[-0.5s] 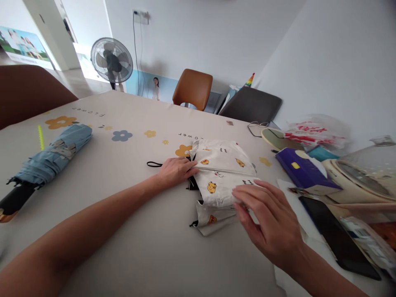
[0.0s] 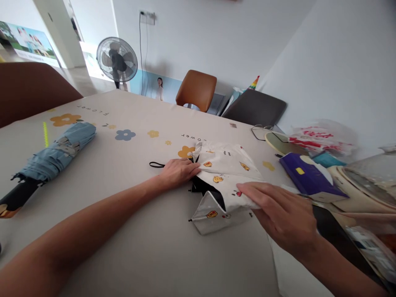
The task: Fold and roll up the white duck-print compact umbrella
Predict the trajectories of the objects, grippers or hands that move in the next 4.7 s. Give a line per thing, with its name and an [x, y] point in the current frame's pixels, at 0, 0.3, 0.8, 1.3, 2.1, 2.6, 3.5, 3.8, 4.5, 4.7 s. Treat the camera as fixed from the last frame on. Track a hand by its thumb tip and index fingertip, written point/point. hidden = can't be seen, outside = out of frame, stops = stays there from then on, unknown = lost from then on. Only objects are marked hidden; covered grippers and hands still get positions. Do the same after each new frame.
white duck-print compact umbrella: [222, 180] [226, 177] [220, 175] [219, 177] [223, 173] [225, 169] [229, 192] [228, 189] stops
left hand: [200, 170]/[197, 169] [197, 170]/[196, 172] [194, 173]/[193, 173] [193, 175]/[198, 160] [188, 169]/[189, 172] unknown
right hand: [250, 196]/[236, 188] [238, 146]/[234, 140] [207, 143]/[211, 143] [205, 149]/[208, 149] [252, 128]/[245, 137] [261, 163]/[252, 168] [262, 179]/[259, 173] [218, 207]/[214, 190] [218, 211]/[225, 193] [228, 219]/[229, 211]

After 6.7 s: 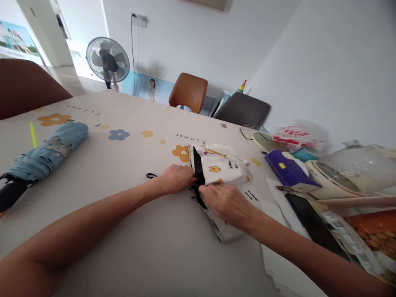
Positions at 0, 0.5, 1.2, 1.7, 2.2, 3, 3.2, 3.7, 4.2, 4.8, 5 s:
white duck-print compact umbrella: [220, 180] [219, 179] [223, 185] [225, 186] [223, 186] [221, 189] [225, 187] [221, 186] stops
left hand: [195, 179]/[187, 178] [192, 177]/[187, 179] [190, 178]/[187, 179] [192, 178]/[187, 180] [193, 178]/[188, 181] [191, 178]/[187, 180] [192, 177]/[187, 180] [193, 179]/[186, 179] [189, 180]/[187, 178] [185, 174]/[186, 178] [184, 174]/[186, 178]
right hand: [210, 191]/[206, 194] [199, 178]/[193, 177] [212, 173]/[210, 173] [250, 155]/[247, 160] [252, 147]/[249, 153] [227, 151]/[230, 153] [230, 152]/[230, 148] [206, 177]/[199, 165] [202, 178]/[199, 167] [202, 178]/[199, 168] [205, 178]/[202, 164]

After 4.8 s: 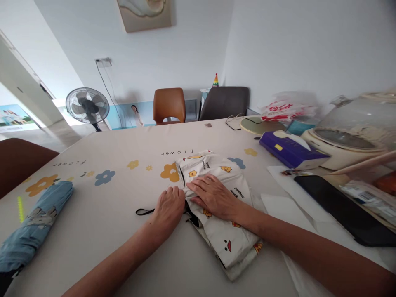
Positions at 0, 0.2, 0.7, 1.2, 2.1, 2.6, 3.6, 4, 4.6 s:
right hand: [192, 198]/[187, 187] [195, 198]/[188, 183] [209, 154]/[207, 156] [217, 164]/[213, 164] [209, 147]/[209, 144] [222, 152]/[221, 149] [226, 186]/[219, 185] [191, 138]/[196, 140] [192, 176]/[185, 172]

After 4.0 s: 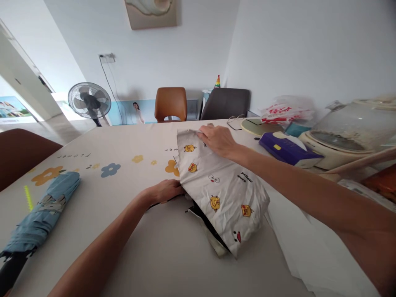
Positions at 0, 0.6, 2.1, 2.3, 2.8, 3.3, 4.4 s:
left hand: [187, 190]/[185, 196] [187, 189]/[179, 198] [187, 185]/[178, 197] stops
right hand: [197, 134]/[202, 136] [199, 169]/[192, 165] [246, 248]/[230, 222] [244, 235]/[227, 222] [242, 229]/[233, 226] [219, 156]/[212, 157] [193, 148]/[192, 149]

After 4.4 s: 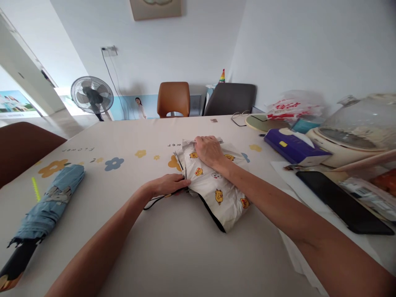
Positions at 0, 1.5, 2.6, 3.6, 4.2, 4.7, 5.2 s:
white duck-print compact umbrella: [215, 180] [217, 180] [216, 169] [209, 155] [218, 127] [176, 123] [207, 131]
left hand: [193, 181]/[180, 190] [194, 180]/[181, 190] [188, 178]/[184, 192] [190, 179]/[192, 185] [198, 167]/[194, 177] [181, 152]/[180, 165] [210, 169]/[206, 178]
right hand: [197, 143]/[196, 144] [219, 142]/[220, 142] [192, 181]/[189, 175] [191, 173]/[190, 172] [198, 160]/[187, 157] [198, 173]/[199, 179] [193, 166]/[186, 167]

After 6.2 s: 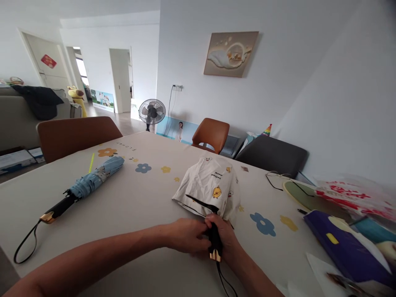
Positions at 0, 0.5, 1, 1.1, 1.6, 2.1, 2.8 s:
left hand: [207, 242]/[205, 252] [184, 172]/[184, 171] [187, 166]/[185, 169] [186, 167]/[183, 171] [202, 159]/[197, 164] [192, 161]/[189, 163] [193, 185]/[193, 189]
right hand: [208, 216]/[214, 226] [206, 219]/[209, 233] [208, 221]/[210, 234] [207, 221]/[210, 235] [206, 223]/[209, 235] [204, 219]/[208, 232] [202, 213]/[207, 225]

